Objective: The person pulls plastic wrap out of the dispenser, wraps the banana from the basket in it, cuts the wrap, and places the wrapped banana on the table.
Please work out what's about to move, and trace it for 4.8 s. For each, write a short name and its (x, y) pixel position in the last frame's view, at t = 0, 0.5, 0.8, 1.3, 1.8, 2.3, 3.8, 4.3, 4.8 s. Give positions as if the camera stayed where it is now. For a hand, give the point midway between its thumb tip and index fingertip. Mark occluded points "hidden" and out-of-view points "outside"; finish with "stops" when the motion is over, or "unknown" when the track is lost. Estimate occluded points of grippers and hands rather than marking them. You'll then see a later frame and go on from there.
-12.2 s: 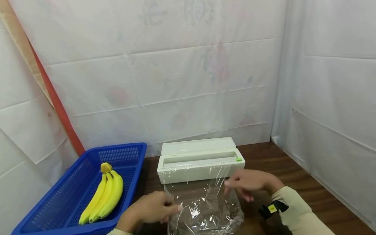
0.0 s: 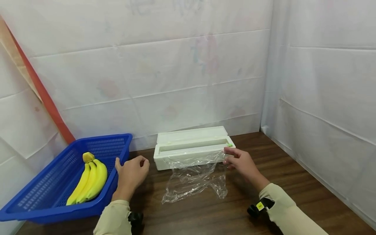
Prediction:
clear plastic wrap sheet: (195, 176) (196, 177) (198, 178) (196, 179) (197, 185) (199, 192) (200, 199) stops
left hand: (141, 163) (157, 186) (163, 199) (164, 209) (158, 221) outside unknown
right hand: (221, 154) (226, 162) (224, 173) (219, 192) (228, 205) (238, 215) (247, 234) outside outside

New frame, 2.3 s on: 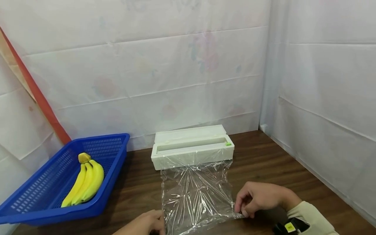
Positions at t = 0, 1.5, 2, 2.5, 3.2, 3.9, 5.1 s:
clear plastic wrap sheet: (197, 193) (198, 199) (198, 201) (198, 199) (196, 198) (197, 199) (200, 202)
right hand: (237, 216) outside outside outside (223, 226) (229, 227) (214, 175)

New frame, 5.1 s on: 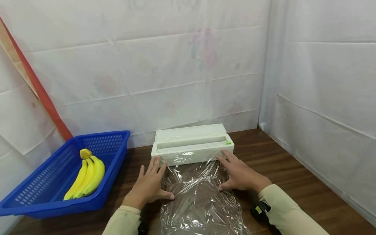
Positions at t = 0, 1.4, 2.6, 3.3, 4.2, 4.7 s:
left hand: (165, 179) (163, 164) (162, 175) (160, 178) stops
right hand: (212, 172) (214, 156) (215, 165) (216, 167) (218, 168) (219, 172)

